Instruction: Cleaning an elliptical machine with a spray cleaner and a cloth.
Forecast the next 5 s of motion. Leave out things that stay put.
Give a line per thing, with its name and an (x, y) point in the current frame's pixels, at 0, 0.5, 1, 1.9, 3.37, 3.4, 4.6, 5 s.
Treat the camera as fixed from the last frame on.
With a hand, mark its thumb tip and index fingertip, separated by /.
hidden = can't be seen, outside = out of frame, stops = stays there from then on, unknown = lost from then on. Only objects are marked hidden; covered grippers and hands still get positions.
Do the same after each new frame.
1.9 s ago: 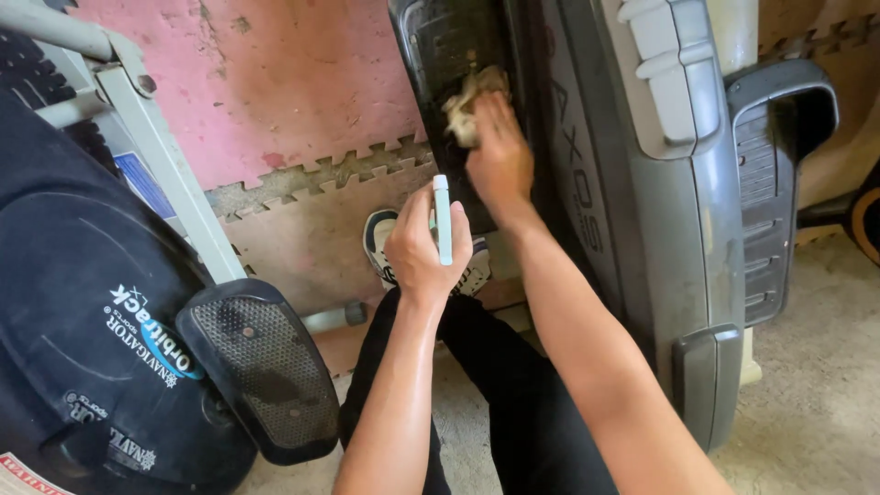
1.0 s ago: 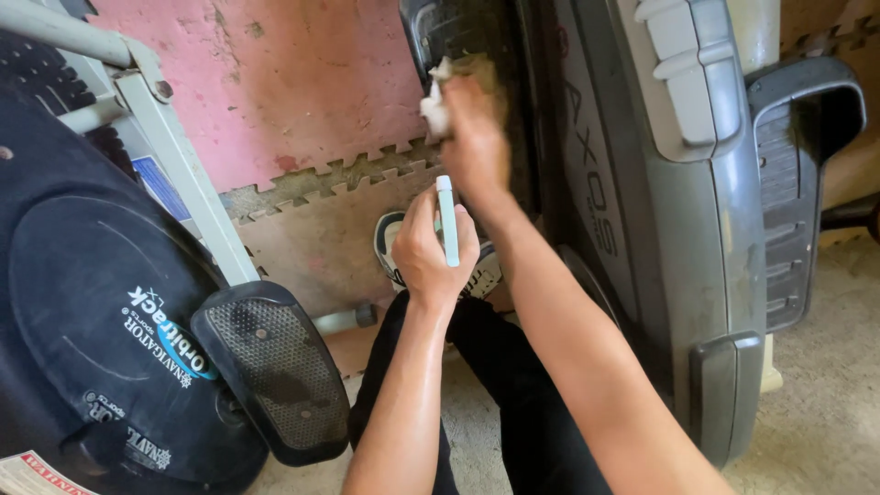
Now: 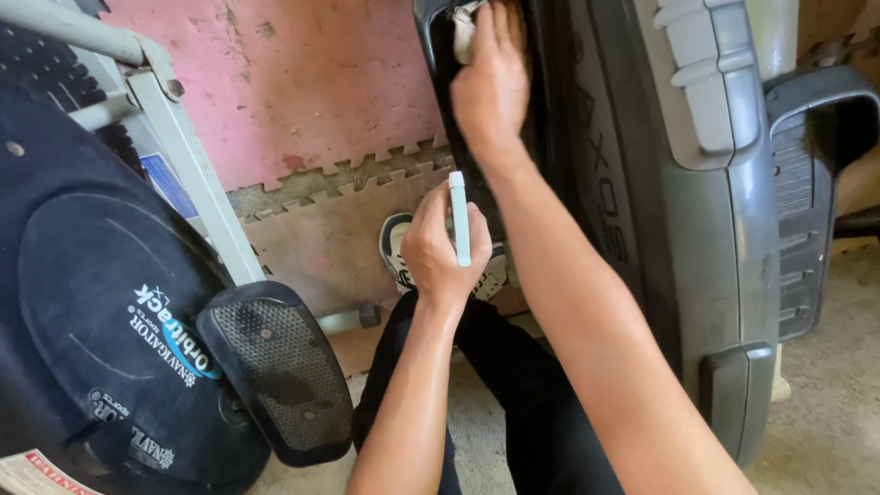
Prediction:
pale green spray bottle: (459, 224) (456, 221) (453, 223) (456, 221) (447, 213) (448, 213) (459, 242) (461, 252)
dirty beige cloth: (478, 30) (468, 43) (488, 44) (465, 38) (458, 108) (457, 102) (471, 184) (457, 194)
left hand: (467, 207)/(451, 178) (464, 202)/(447, 177) (462, 203)/(444, 175) (466, 200)/(448, 172) (457, 193)/(438, 165) (457, 193)/(437, 165) (469, 243)/(459, 228) (470, 250)/(465, 232)
right hand: (485, 60)/(489, 2) (453, 68)/(446, 15) (470, 90)/(512, 20) (454, 65)/(445, 23) (467, 125)/(466, 110) (472, 133)/(466, 117) (466, 202)/(469, 171) (464, 202)/(475, 188)

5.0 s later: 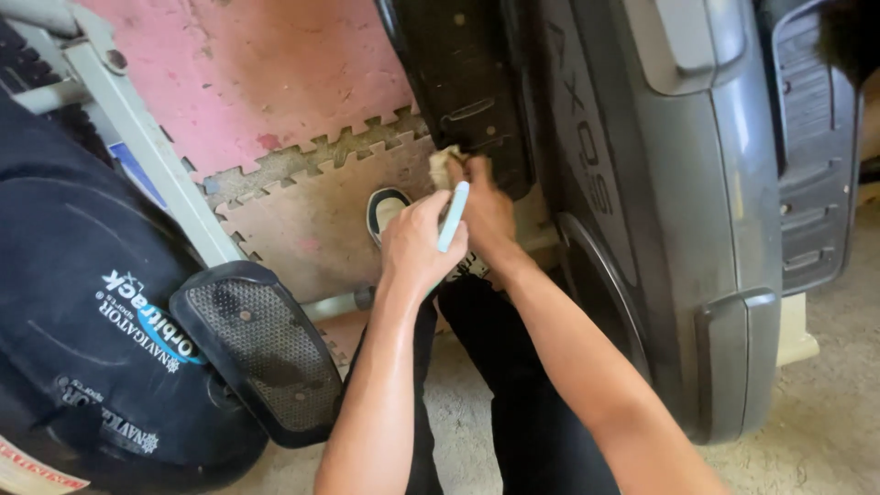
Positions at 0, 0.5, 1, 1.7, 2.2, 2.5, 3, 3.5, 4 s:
pale green spray bottle: (450, 224) (443, 231) (449, 240) (447, 243) (446, 243) (447, 243) (447, 238) (448, 234) (437, 222)
dirty beige cloth: (451, 169) (504, 165) (478, 191) (487, 191) (513, 191) (519, 193) (511, 192) (461, 185) (483, 146)
left hand: (459, 222)/(453, 203) (463, 228)/(448, 213) (466, 242)/(454, 236) (465, 245)/(454, 234) (452, 244)/(451, 243) (452, 248)/(452, 241) (454, 239)/(449, 235) (455, 233)/(450, 229) (448, 216)/(441, 183)
right hand: (457, 176)/(471, 162) (482, 195)/(498, 162) (478, 225)/(484, 201) (485, 224)/(492, 186) (506, 207)/(523, 180) (516, 207)/(532, 181) (498, 204)/(513, 179) (461, 204)/(463, 183) (472, 161)/(479, 151)

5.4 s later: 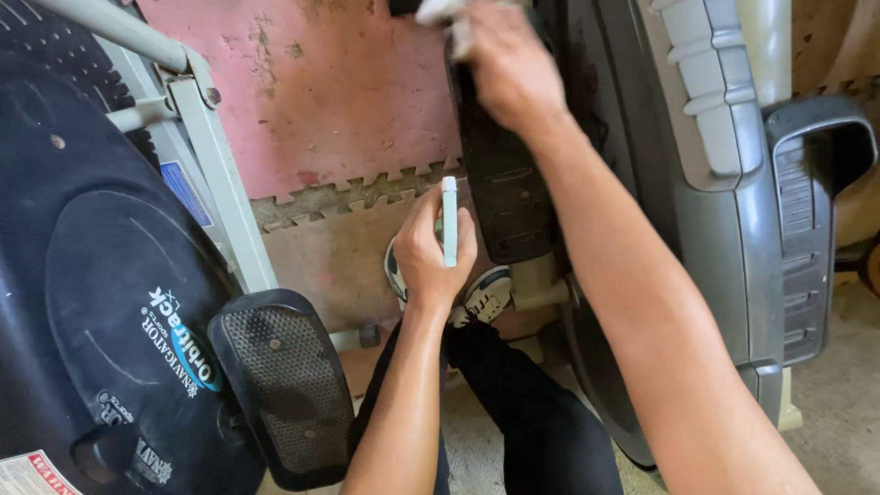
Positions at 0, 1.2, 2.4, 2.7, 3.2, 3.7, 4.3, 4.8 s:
pale green spray bottle: (448, 228) (473, 226) (497, 239) (498, 249) (500, 280) (556, 336) (549, 326) (474, 137)
dirty beige cloth: (454, 21) (558, 181) (586, 62) (578, 185) (637, 129) (611, 238) (571, 210) (550, 208)
left hand: (458, 209)/(445, 182) (486, 210)/(474, 183) (515, 227)/(505, 194) (514, 235)/(505, 205) (518, 264)/(507, 237) (571, 319)/(570, 291) (560, 304)/(556, 275) (483, 112)/(471, 79)
right hand: (486, 57)/(461, 23) (558, 171)/(556, 172) (578, 112)/(551, 72) (582, 233)/(575, 180) (638, 188)/(625, 138) (617, 283)/(596, 233) (566, 245)/(565, 206) (572, 235)/(547, 219)

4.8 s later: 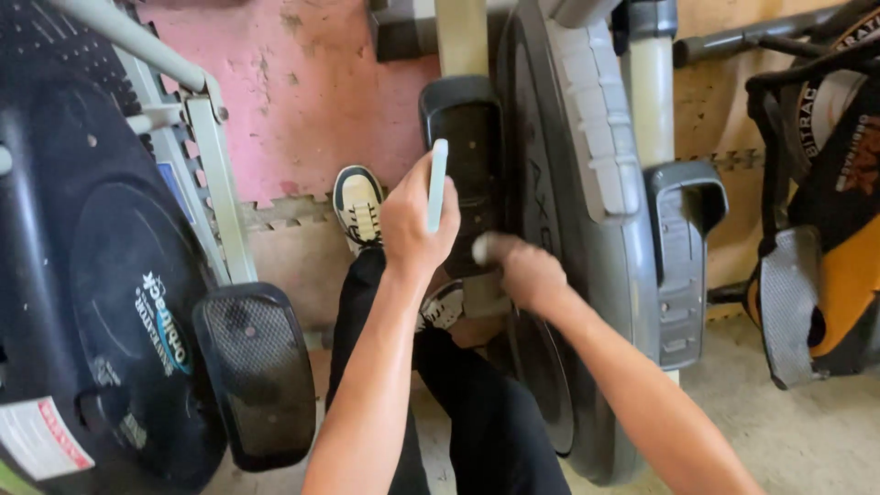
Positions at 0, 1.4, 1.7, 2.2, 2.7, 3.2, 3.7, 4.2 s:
pale green spray bottle: (436, 194) (427, 188) (415, 187) (409, 185) (410, 185) (417, 193) (414, 242) (435, 341)
dirty beige cloth: (491, 249) (439, 60) outside (455, 55) outside outside (474, 81) (477, 217)
left hand: (444, 177)/(438, 152) (435, 163)/(414, 131) (421, 164)/(394, 130) (416, 158)/(389, 127) (414, 165)/(392, 128) (421, 171)/(404, 136) (418, 218)/(408, 188) (438, 304)/(424, 271)
right hand: (506, 272)/(488, 257) (434, 107)/(425, 75) (431, 6)/outside (462, 82)/(454, 77) outside (447, 19)/(435, 13) (491, 86)/(481, 74) (499, 217)/(484, 198)

